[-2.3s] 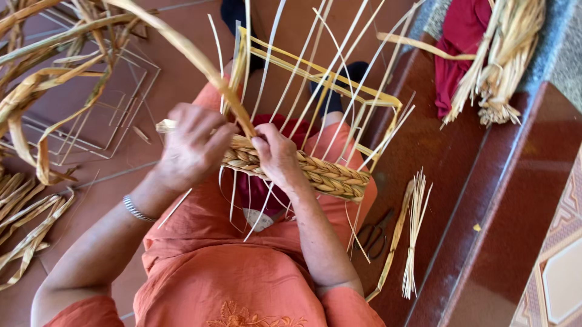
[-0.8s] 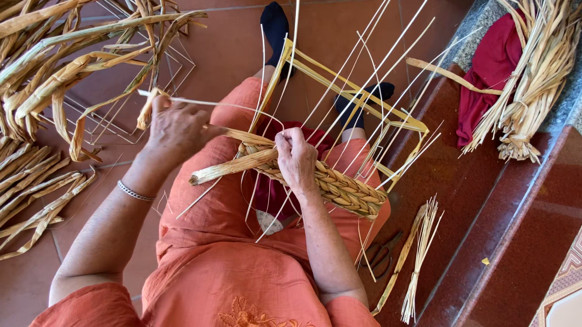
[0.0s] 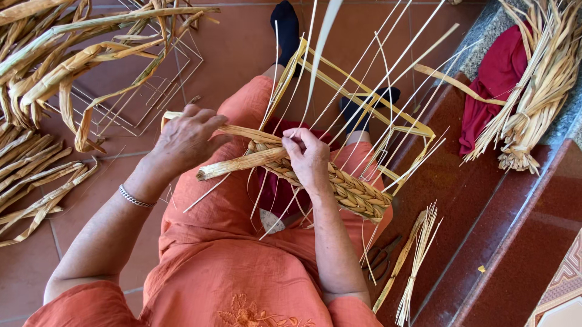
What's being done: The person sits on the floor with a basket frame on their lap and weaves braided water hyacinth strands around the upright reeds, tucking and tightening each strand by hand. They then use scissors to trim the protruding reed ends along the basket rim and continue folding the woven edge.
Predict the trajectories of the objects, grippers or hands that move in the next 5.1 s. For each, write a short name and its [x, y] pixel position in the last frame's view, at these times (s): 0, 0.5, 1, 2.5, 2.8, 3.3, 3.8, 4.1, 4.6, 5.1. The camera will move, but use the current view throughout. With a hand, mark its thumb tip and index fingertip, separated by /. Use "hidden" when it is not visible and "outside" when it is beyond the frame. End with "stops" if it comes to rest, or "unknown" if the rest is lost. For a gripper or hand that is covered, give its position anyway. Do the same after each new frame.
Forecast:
partly woven basket frame with upright reeds: [327, 173] [323, 174] [325, 170] [323, 169] [319, 166] [321, 165] [320, 165] [320, 165] [321, 163] [305, 154]
left hand: [229, 138]/[223, 122] [231, 145]/[219, 133] [247, 121]/[239, 104] [246, 134]/[239, 124] [230, 137]/[226, 136] [272, 113]/[261, 106] [259, 114]/[252, 102] [269, 108]/[278, 104] [265, 111]/[274, 106] [264, 108]/[263, 104]
right hand: [285, 140]/[287, 135] [282, 136]/[291, 122] [279, 139]/[282, 134] [279, 130]/[292, 117] [264, 134]/[265, 122] [273, 127]/[279, 124] [280, 123]/[291, 107] [258, 114]/[272, 103] [250, 121]/[260, 125] [285, 75]/[290, 47]

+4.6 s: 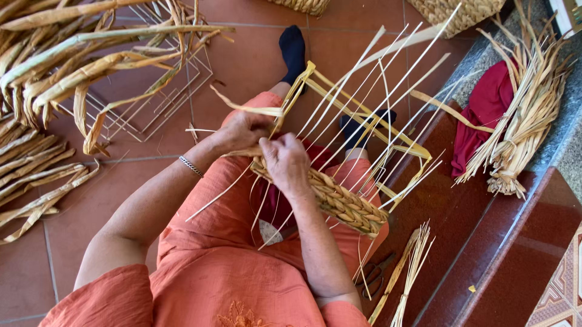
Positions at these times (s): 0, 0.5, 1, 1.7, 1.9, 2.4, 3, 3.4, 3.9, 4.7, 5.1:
partly woven basket frame with upright reeds: [323, 183] [307, 175] [313, 179] [329, 181] [327, 181] [328, 180] [291, 163] [314, 180] [315, 173] [320, 179] [329, 178]
left hand: [272, 132]/[281, 128] [271, 129]/[270, 126] [237, 96]/[240, 90] [206, 76]/[207, 75] [198, 87]/[200, 66] [89, 40]/[129, 47] [381, 231]/[404, 195] [251, 158]/[249, 150] [272, 137]/[270, 130] [271, 132]/[267, 117] [271, 132]/[283, 130]
right hand: [258, 141]/[267, 146] [295, 102]/[301, 78] [332, 152]/[330, 151] [298, 137]/[303, 131] [283, 129]/[283, 129] [287, 133]/[292, 130] [289, 160]/[300, 139] [356, 177]/[363, 179] [347, 183]/[351, 186] [297, 225]/[307, 228] [292, 129]/[292, 119]

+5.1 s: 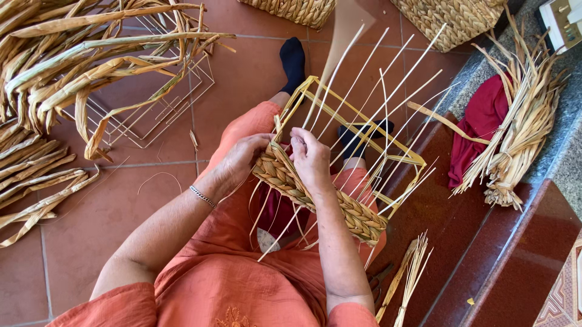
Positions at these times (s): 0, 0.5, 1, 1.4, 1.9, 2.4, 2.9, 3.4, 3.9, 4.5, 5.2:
partly woven basket frame with upright reeds: [329, 186] [317, 189] [331, 195] [330, 193] [316, 189] [328, 193] [312, 189] [320, 193] [319, 192] [321, 195] [313, 194]
left hand: [272, 140]/[284, 138] [279, 136]/[287, 133] [281, 145]/[285, 131] [286, 148]/[284, 149] [281, 163]/[286, 153] [282, 137]/[279, 128] [289, 156]/[294, 148] [299, 158]/[304, 152] [234, 108]/[248, 121] [272, 160]/[272, 153] [286, 146]/[290, 127]
right hand: [293, 137]/[293, 127] [300, 143]/[309, 138] [296, 174]/[299, 172] [285, 193]/[303, 183] [331, 167]/[333, 165] [296, 138]/[308, 126] [310, 155]/[316, 132] [310, 168]/[313, 152] [305, 166]/[313, 151] [290, 160]/[300, 163] [313, 192]/[319, 200]

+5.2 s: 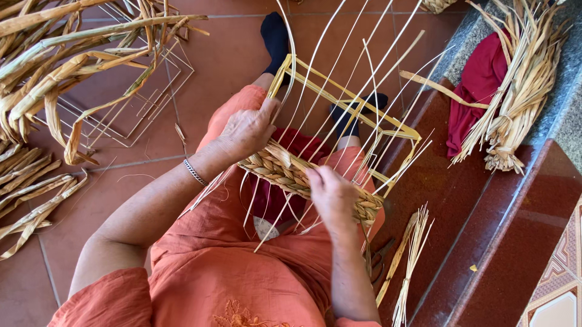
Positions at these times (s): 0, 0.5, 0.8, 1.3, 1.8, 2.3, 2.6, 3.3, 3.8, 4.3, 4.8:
partly woven basket frame with upright reeds: [307, 174] [310, 176] [312, 171] [312, 172] [312, 175] [309, 162] [308, 157] [302, 154] [301, 157] [310, 177] [310, 177]
long dried water hyacinth strand: [113, 103] [113, 103] [113, 103] [113, 103] [113, 103] [113, 103] [113, 103] [113, 103] [104, 95] [146, 151] [301, 203]
left hand: [275, 127]/[276, 107] [272, 154]/[281, 140] [275, 135]/[271, 120] [284, 144]/[282, 140] [285, 142]/[281, 134] [233, 100]/[232, 90] [59, 85]/[56, 82] [33, 135]/[33, 131] [89, 139]/[72, 137] [167, 196]/[176, 190] unknown
right hand: [307, 172]/[314, 180] [315, 160]/[313, 148] [291, 132]/[293, 119] [288, 146]/[297, 144] [287, 155]/[297, 163] [305, 144]/[311, 143] [305, 143]/[310, 145] [266, 158]/[273, 155] [258, 165]/[264, 163] [201, 218]/[179, 197] [445, 244]/[422, 232]

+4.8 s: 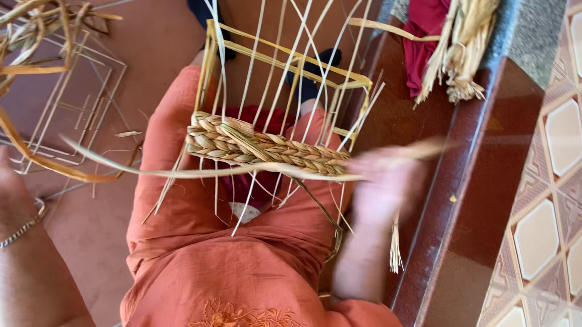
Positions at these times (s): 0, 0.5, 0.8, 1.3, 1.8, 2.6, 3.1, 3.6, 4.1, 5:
long dried water hyacinth strand: [264, 168] [370, 194] [328, 178] [328, 174] [331, 177] [326, 177] [333, 183] [334, 185] [315, 190] hidden
right hand: [410, 171]/[387, 165] [327, 133]/[330, 122] [253, 122]/[259, 121] [231, 125]/[243, 123] [245, 150]/[259, 145] [244, 102]/[250, 86] [266, 87]/[248, 85] [283, 103]/[298, 78] [288, 127]/[299, 105] [270, 120]/[281, 113]

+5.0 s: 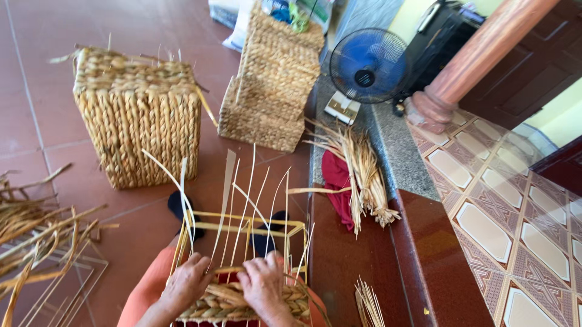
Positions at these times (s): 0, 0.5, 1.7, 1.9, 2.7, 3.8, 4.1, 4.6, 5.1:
long dried water hyacinth strand: hidden hidden [286, 277] [270, 256] [266, 236] [301, 282] [307, 284] [303, 287] [279, 289]
left hand: [218, 268]/[216, 260] [198, 269]/[197, 265] [213, 293]/[221, 283] [219, 274]/[221, 271] [225, 270]/[226, 263] [237, 271]/[244, 250] [268, 286]/[265, 283] [221, 274]/[220, 262] [216, 271]/[224, 257]
right hand: [235, 271]/[243, 263] [220, 270]/[230, 268] [282, 279]/[289, 274] [280, 248]/[284, 252] [226, 266]/[222, 253] [263, 294]/[253, 286] [257, 289]/[251, 282] [260, 284]/[268, 279] [291, 289]/[301, 288]

